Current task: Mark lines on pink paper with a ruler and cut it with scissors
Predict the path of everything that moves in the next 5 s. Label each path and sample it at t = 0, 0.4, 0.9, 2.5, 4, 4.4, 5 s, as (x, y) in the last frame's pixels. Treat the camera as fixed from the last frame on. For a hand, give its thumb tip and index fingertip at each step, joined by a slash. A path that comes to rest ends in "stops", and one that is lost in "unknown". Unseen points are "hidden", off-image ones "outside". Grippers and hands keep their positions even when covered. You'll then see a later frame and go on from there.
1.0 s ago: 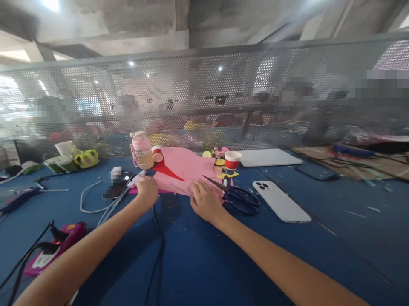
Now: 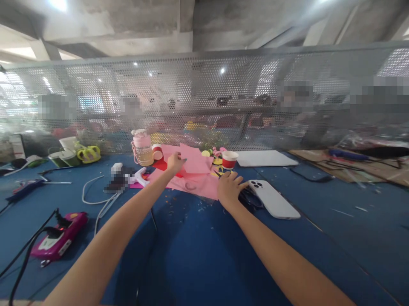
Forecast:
small pink paper sheet: (194, 161) (184, 159) (179, 193) (182, 206) (184, 218) stops
clear plastic ruler: (190, 185) (188, 188) hidden (207, 168) (178, 235) (174, 234) (180, 228)
blue-handled scissors: (247, 197) (240, 197) (240, 197) hidden hidden (238, 203) (237, 199)
left hand: (185, 154)/(183, 153) (168, 158)/(166, 157) (168, 186)/(170, 181) (178, 195)/(179, 183) (192, 219)/(192, 196) (192, 228)/(198, 198) (192, 215)/(191, 192)
right hand: (226, 176)/(224, 169) (189, 194)/(188, 181) (198, 188)/(190, 183) (208, 168)/(211, 169) (222, 188)/(223, 175) (222, 187)/(232, 182) (234, 180)/(243, 180)

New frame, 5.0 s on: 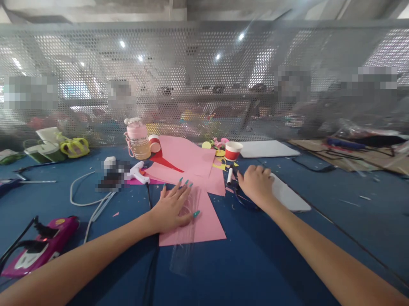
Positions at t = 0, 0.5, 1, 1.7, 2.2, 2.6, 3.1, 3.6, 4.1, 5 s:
small pink paper sheet: (192, 218) (192, 217) (192, 218) (192, 215) (191, 218) (191, 216) (183, 218) (180, 218) (182, 219) (183, 221)
clear plastic ruler: (186, 229) (194, 238) (193, 233) (193, 233) (191, 233) (192, 231) (182, 234) (183, 235) (196, 234) (196, 232)
white marker pen: (230, 176) (228, 178) (223, 177) (228, 225) (220, 193) (215, 197) (206, 206) (215, 191) (217, 188) (219, 186)
black marker cap: hidden hidden (211, 168) (183, 177) (166, 183) (162, 178) (159, 175) (186, 216) (194, 218) (191, 212)
blue-handled scissors: (242, 192) (245, 191) (252, 190) stops
left hand: (198, 214)/(195, 187) (216, 262)/(221, 221) (195, 204)/(195, 178) (189, 212)/(186, 219) (178, 197)/(168, 189) (180, 198)/(165, 185) (165, 200)/(160, 182) (191, 262)/(194, 207) (206, 257)/(204, 202) (208, 248)/(195, 203)
right hand: (239, 173)/(247, 172) (230, 181)/(225, 176) (212, 188)/(219, 180) (230, 218)/(230, 237) (205, 208)/(214, 197) (203, 223)/(212, 203) (190, 222)/(201, 210) (202, 213)/(208, 194) (209, 194)/(210, 192) (210, 189)/(213, 188)

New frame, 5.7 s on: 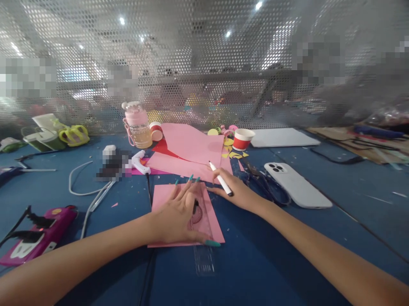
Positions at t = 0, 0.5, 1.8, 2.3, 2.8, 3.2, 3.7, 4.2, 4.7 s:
white marker pen: (221, 179) (224, 177) (242, 173) (240, 174) stops
left hand: (215, 244)/(203, 193) (211, 248)/(200, 186) (211, 240)/(200, 184) (211, 240)/(200, 185) (211, 240)/(198, 185) (213, 240)/(200, 184) (212, 241)/(199, 183) (212, 248)/(200, 185) (212, 254)/(203, 188)
right hand: (210, 188)/(213, 181) (214, 183)/(216, 179) (241, 160)/(237, 175) (239, 161)/(231, 176) (237, 162)/(230, 176) (242, 160)/(234, 174) (239, 160)/(231, 169) stops

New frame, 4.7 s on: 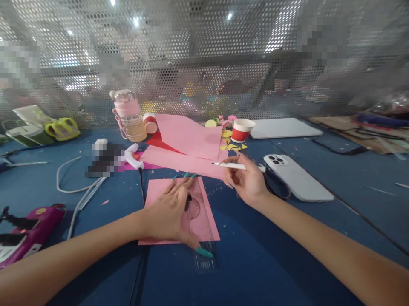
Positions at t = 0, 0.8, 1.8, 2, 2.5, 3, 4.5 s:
white marker pen: (236, 166) (237, 166) (239, 162) (238, 163) (220, 168) (216, 169) (228, 212)
left hand: (206, 253)/(198, 183) (205, 253)/(196, 186) (205, 253)/(198, 187) (205, 253)/(195, 186) (206, 255)/(194, 201) (205, 251)/(196, 188) (204, 252)/(199, 191)
right hand: (239, 153)/(229, 163) (237, 153)/(227, 163) (226, 156)/(225, 166) (226, 157)/(225, 166) (210, 163)/(211, 174) (203, 166)/(210, 176) (211, 223)/(235, 227)

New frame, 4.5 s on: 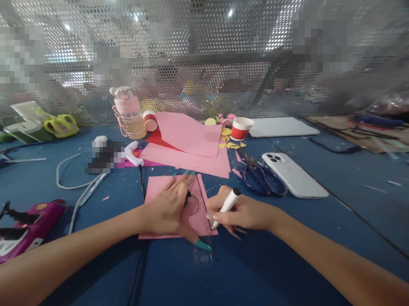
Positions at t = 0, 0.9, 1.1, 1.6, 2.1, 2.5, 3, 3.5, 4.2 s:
small pink paper sheet: (178, 207) (175, 208) (175, 208) (175, 208) (175, 208) (173, 206) (172, 182) (175, 161) (180, 156)
clear plastic ruler: (197, 216) (192, 203) stops
white marker pen: (226, 207) (225, 170) (220, 178) (208, 185) (200, 194) (235, 151) (219, 152) stops
black marker cap: (189, 195) (182, 178) (184, 181) (178, 179) (193, 162) (203, 153) (213, 143) (209, 143) (209, 143)
left hand: (202, 246)/(198, 188) (189, 187)/(187, 177) (188, 190)/(183, 190) (187, 179)/(187, 182) (187, 182)/(193, 173) (161, 200)/(158, 159) (164, 159)/(162, 148) (161, 145)/(150, 119) (176, 168)/(172, 157)
right hand: (209, 217)/(232, 222) (233, 159)/(218, 171) (226, 170)/(209, 179) (202, 187)/(205, 189) (201, 200)/(203, 202) (233, 156)/(233, 157) (213, 161)/(218, 148) (208, 166)/(205, 155) unknown

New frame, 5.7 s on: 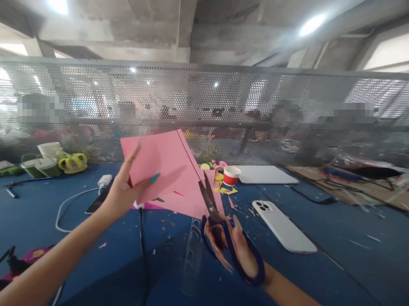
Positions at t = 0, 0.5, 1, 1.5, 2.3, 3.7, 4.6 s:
small pink paper sheet: hidden (158, 162) (167, 165) (171, 170) stops
blue-handled scissors: (219, 224) (224, 225) (225, 230) stops
right hand: (231, 227)/(209, 223) (223, 222)/(211, 232) (218, 227)/(214, 239) stops

